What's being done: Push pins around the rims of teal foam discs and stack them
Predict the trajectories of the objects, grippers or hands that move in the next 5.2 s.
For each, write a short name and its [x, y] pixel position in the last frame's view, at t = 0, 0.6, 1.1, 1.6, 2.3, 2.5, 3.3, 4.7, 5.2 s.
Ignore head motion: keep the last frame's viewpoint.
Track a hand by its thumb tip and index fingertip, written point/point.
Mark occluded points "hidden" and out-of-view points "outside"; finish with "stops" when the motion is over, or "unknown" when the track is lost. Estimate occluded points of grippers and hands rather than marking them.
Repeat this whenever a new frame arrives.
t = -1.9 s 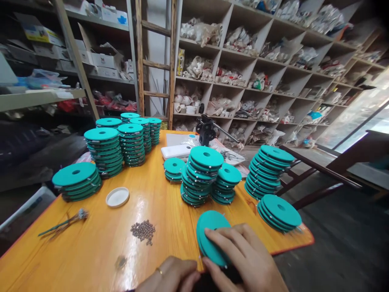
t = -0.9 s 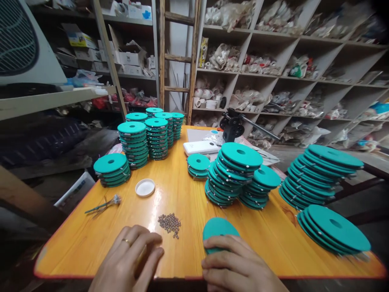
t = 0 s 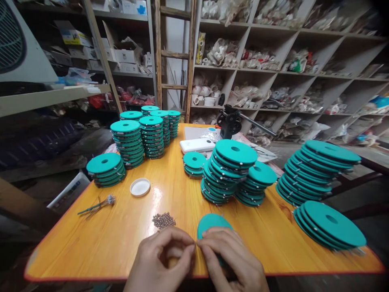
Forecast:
left hand: [189, 245]/[191, 253] [189, 251]/[193, 257] [191, 249]/[189, 250] [196, 251]/[191, 252] [187, 245]/[181, 261] [188, 246]/[179, 260] [199, 250]/[207, 258] [199, 251]/[206, 264] [199, 250]/[204, 265]
right hand: [207, 249]/[200, 253] [209, 250]/[203, 262] [209, 250]/[203, 262] [209, 251]/[204, 263] [205, 258]/[198, 253] [215, 256]/[204, 250] [225, 251]/[219, 260] [222, 256]/[215, 268] [222, 253]/[211, 261]

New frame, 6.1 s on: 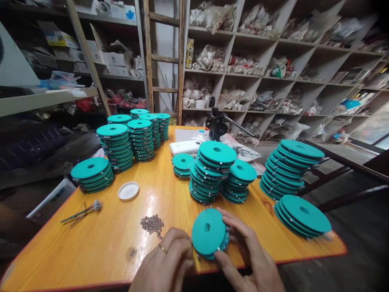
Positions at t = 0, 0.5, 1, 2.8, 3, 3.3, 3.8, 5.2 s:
teal foam disc: [210, 233] [210, 244] [212, 255] [211, 256] [216, 259] [218, 261] [215, 258] [216, 261]
left hand: [184, 253]/[193, 261] [190, 244]/[202, 250] [199, 233]/[205, 239] [201, 238]/[205, 244] [205, 242]/[209, 248] [207, 244]/[212, 250] [207, 242]/[210, 248] [205, 245]/[209, 249]
right hand: [221, 247]/[224, 219] [207, 265]/[209, 214] [217, 236]/[210, 221] unknown

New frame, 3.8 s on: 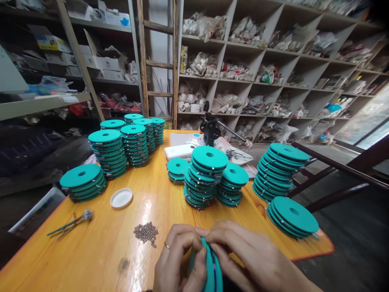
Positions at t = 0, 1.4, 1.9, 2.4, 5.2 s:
teal foam disc: [207, 265] [210, 268] [210, 271] [210, 273] [292, 208]
teal foam disc: [235, 174] [235, 174] [235, 174] [235, 174] [196, 248]

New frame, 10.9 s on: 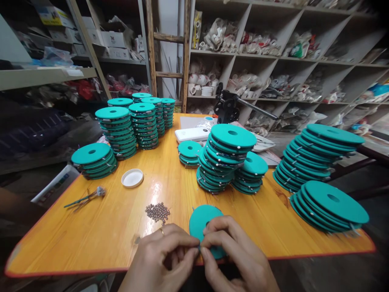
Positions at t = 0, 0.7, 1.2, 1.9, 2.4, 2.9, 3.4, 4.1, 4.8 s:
left hand: [193, 247]/[201, 254] [193, 247]/[201, 254] [188, 246]/[194, 260] [194, 261]/[210, 272] [196, 221]/[214, 222] [195, 218]/[209, 227] [194, 216]/[209, 225] [191, 230]/[200, 242] [191, 234]/[202, 244]
right hand: [213, 246]/[206, 255] [212, 246]/[205, 253] [215, 249]/[200, 255] [219, 255]/[224, 221] [228, 232]/[211, 221] [236, 242]/[210, 225] [245, 248]/[209, 224] [215, 268]/[210, 227] [217, 262]/[201, 235]

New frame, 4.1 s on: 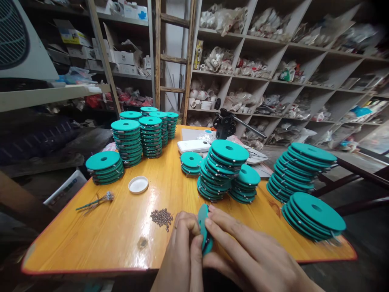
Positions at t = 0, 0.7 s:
right hand: [216, 260]/[212, 228] [218, 257]/[204, 234]

